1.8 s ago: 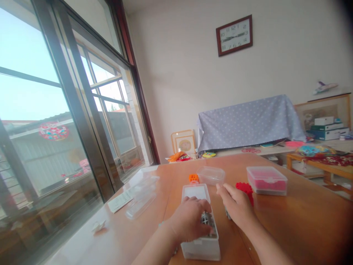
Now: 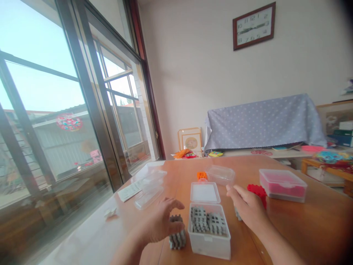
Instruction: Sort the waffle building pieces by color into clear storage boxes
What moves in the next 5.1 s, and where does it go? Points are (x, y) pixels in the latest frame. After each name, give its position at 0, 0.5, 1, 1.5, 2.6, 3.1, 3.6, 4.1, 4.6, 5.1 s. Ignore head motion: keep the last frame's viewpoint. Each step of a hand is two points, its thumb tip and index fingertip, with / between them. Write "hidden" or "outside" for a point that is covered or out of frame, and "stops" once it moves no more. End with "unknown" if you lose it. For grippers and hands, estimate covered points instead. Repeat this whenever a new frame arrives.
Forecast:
gray waffle piece: (176, 220) (174, 215) (213, 211) (217, 217) hidden hidden hidden hidden hidden hidden
gray waffle piece: hidden hidden hidden hidden (176, 222) (174, 222) (209, 207) (216, 215) (213, 219) hidden
left hand: (179, 228)/(184, 211) (176, 223)/(179, 210) (219, 222)/(219, 206) (224, 231)/(224, 215) (177, 228)/(182, 212) (174, 234)/(179, 215) (212, 218)/(212, 201) (218, 227)/(220, 210) (207, 219)/(218, 219) (178, 238)/(182, 214)

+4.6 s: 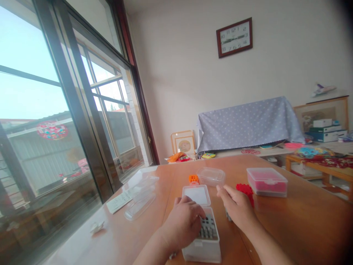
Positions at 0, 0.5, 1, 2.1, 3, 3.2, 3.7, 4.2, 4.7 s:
gray waffle piece: hidden (166, 232) (172, 218) hidden hidden hidden hidden hidden hidden
stack of gray waffle pieces: (173, 255) (173, 255) (173, 255) (173, 255) (173, 255) (173, 255) (167, 245) (170, 243) outside
left hand: (197, 224)/(207, 222) (168, 247)/(173, 221) (173, 228)/(177, 213) (177, 201)/(179, 201) (158, 205)/(159, 211) (157, 206)/(159, 212) (161, 253)/(161, 230) outside/(165, 236) outside/(165, 257)
right hand: (219, 188)/(221, 200) (219, 189)/(221, 201) (217, 189)/(220, 201) (214, 194)/(218, 204) (196, 203)/(199, 210) (181, 217)/(182, 219) (192, 227)/(191, 225) (210, 250)/(208, 240) (210, 252)/(202, 248)

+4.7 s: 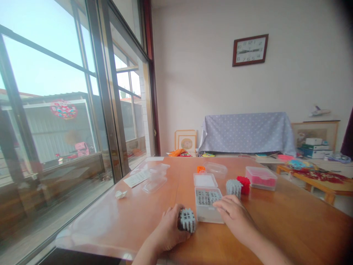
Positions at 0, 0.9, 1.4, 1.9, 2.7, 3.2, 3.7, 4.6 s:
stack of gray waffle pieces: (187, 220) (188, 223) (189, 226) (194, 230) stops
gray waffle piece: hidden hidden (188, 218) (198, 211) (206, 203) stops
right hand: (220, 209)/(214, 208) (212, 217)/(208, 220) (208, 211)/(205, 215) (203, 202)/(198, 207) (214, 205)/(209, 205) (214, 209)/(210, 212) (218, 209)/(212, 212) (216, 206)/(217, 214)

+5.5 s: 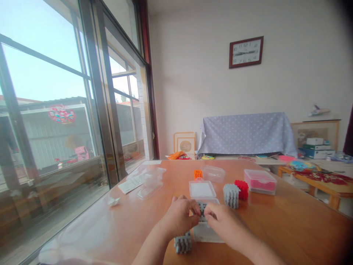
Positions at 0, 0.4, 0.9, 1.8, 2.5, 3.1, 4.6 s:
left hand: (195, 220)/(201, 218) (196, 215)/(201, 215) (193, 216)/(201, 217) (196, 220)/(201, 217) (194, 220)/(203, 222) (191, 229)/(201, 222) (176, 243)/(180, 226)
right hand: (210, 216)/(209, 220) (209, 213)/(209, 218) (210, 213)/(210, 218) (209, 214)/(208, 217) (212, 220)/(206, 225) (214, 226)/(215, 228) (216, 221)/(214, 223)

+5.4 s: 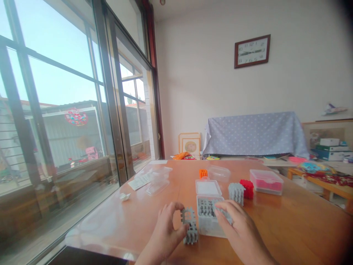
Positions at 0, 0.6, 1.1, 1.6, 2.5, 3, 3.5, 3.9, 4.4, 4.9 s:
gray waffle piece: (188, 216) (213, 203) (209, 208) (205, 209) hidden hidden hidden hidden hidden hidden
gray waffle piece: hidden (190, 223) (190, 223) (190, 223) (192, 219) (218, 202) (218, 208) (219, 209) hidden hidden
gray waffle piece: hidden hidden hidden hidden hidden (190, 224) (190, 224) (190, 228) (190, 224) (219, 205)
left hand: (182, 227)/(184, 212) (197, 218)/(199, 205) (191, 218)/(193, 211) (187, 220)/(190, 213) (189, 231)/(188, 212) (196, 222)/(196, 208) (188, 222)/(187, 217) (190, 238)/(189, 218) (187, 233)/(187, 214) (199, 224)/(195, 204)
right hand: (219, 213)/(216, 209) (219, 200)/(216, 203) (211, 206)/(206, 209) (211, 210)/(205, 214) (210, 204)/(205, 205) (222, 200)/(218, 201) (226, 213)/(222, 217) (227, 212)/(221, 216) (222, 203)/(219, 207) (220, 202)/(217, 202)

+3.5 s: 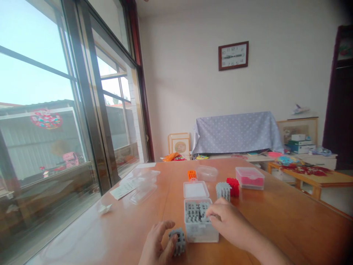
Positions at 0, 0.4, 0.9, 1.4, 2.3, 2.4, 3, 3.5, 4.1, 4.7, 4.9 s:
gray waffle piece: (176, 236) (177, 239) (176, 235) (205, 211) (210, 213) (210, 214) (205, 213) (204, 212) hidden hidden hidden
left hand: (174, 234)/(173, 227) (177, 251)/(175, 228) (173, 246)/(173, 224) (185, 235)/(180, 213) (167, 229)/(167, 224) (167, 228)/(167, 224) (170, 230)/(172, 227) (171, 230)/(173, 227) (174, 251)/(179, 232) (174, 246)/(169, 222) (175, 247)/(168, 225)
right hand: (214, 217)/(209, 222) (214, 216)/(208, 221) (208, 208)/(206, 213) (207, 207)/(204, 208) (212, 215)/(208, 215) (213, 216)/(209, 217) (217, 231)/(207, 222) (218, 228)/(207, 221) (201, 222)/(198, 222) (180, 221)/(178, 217) (176, 222)/(176, 229)

